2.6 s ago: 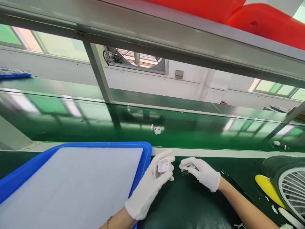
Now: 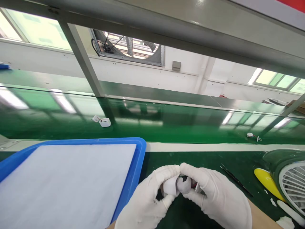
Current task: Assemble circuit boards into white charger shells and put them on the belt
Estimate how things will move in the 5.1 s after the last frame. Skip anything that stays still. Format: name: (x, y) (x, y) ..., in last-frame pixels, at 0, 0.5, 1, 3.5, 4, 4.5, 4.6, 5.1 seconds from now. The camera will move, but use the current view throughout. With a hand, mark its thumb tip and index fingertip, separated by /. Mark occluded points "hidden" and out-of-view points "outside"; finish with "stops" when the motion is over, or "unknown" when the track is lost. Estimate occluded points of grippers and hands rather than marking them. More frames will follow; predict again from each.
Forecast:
white charger shell: (171, 186) (180, 191) (181, 188) (172, 137) stops
circuit board with wired plug cap: (184, 185) (187, 185) (189, 186) (172, 130) stops
white charger shell: hidden hidden hidden hidden hidden hidden (177, 178) (164, 166)
circuit board with wired plug cap: (250, 135) (250, 135) (250, 135) (207, 133) (199, 135) (204, 145) (208, 147) (183, 154)
left hand: (169, 187)/(179, 170) (175, 192)/(183, 176) (176, 197)/(188, 195) unknown

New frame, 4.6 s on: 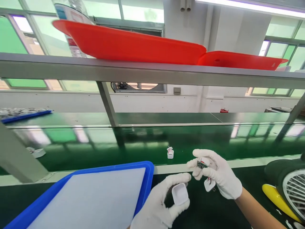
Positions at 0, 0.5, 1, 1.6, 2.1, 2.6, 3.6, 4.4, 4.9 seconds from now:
white charger shell: (180, 194) (169, 184) (174, 190) (176, 195) (172, 190) (169, 191) (175, 193) (179, 196) (180, 194)
circuit board with wired plug cap: (203, 163) (184, 172) (183, 188) (182, 191) (179, 186) (177, 185) (182, 196) (185, 196) (185, 199)
left hand: (184, 199)/(185, 180) (182, 186)/(176, 181) (183, 191)/(183, 181) (181, 200)/(182, 191) (182, 190)/(179, 184) (181, 188)/(176, 186) unknown
right hand: (198, 171)/(195, 154) (185, 182)/(182, 175) (184, 191)/(182, 197) (187, 192)/(173, 181) (188, 187)/(186, 162) (174, 198)/(173, 173) (181, 218)/(170, 180) (180, 209)/(172, 200) (178, 202)/(169, 199)

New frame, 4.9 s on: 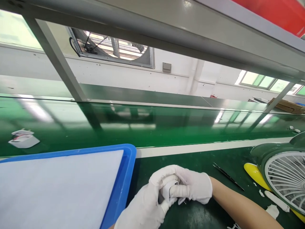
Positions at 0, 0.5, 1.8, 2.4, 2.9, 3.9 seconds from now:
white charger shell: (169, 189) (168, 190) (155, 179) (153, 158) (154, 155) (156, 145)
circuit board with wired plug cap: (175, 190) (175, 189) (164, 169) (160, 153) (159, 150) (156, 141)
right hand: (166, 195)/(154, 187) (175, 193)/(163, 188) (172, 163)/(159, 158) (156, 158)/(160, 145) (179, 122)/(181, 116) (172, 171)/(157, 152)

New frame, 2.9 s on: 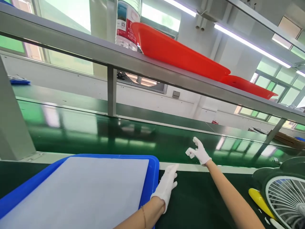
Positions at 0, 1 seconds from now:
white charger shell: (180, 163) (187, 153)
circuit board with wired plug cap: (183, 160) (187, 151)
left hand: (175, 165)/(175, 165) (176, 169)/(169, 174)
right hand: (192, 142)/(193, 138) (198, 171)/(186, 159)

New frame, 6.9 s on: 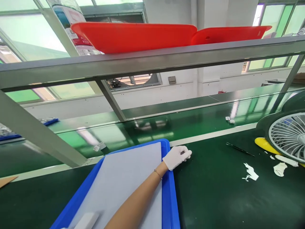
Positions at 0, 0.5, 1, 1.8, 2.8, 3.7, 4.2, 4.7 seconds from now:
white charger shell: hidden hidden hidden hidden hidden outside (115, 198) (142, 167)
circuit board with wired plug cap: (232, 122) (232, 122) (220, 118) (204, 156) (204, 156) (204, 156) (203, 156) (200, 139)
left hand: (193, 152)/(190, 158) (192, 152)/(189, 159) (192, 153)/(187, 161) (193, 147)/(193, 148) (226, 171)/(237, 173) (221, 160)/(224, 171) unknown

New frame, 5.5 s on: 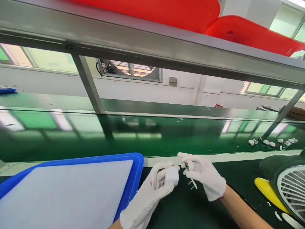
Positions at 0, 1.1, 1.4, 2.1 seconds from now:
white charger shell: (171, 176) (169, 193) (168, 177) (168, 193)
circuit board with wired plug cap: (189, 166) (185, 185) (187, 175) (182, 189)
left hand: (178, 183)/(175, 169) (183, 205)/(177, 186) (183, 186)/(176, 188) (182, 195)/(179, 184)
right hand: (184, 175)/(182, 158) (188, 193)/(181, 172) (188, 185)/(185, 169) (187, 195)/(174, 175)

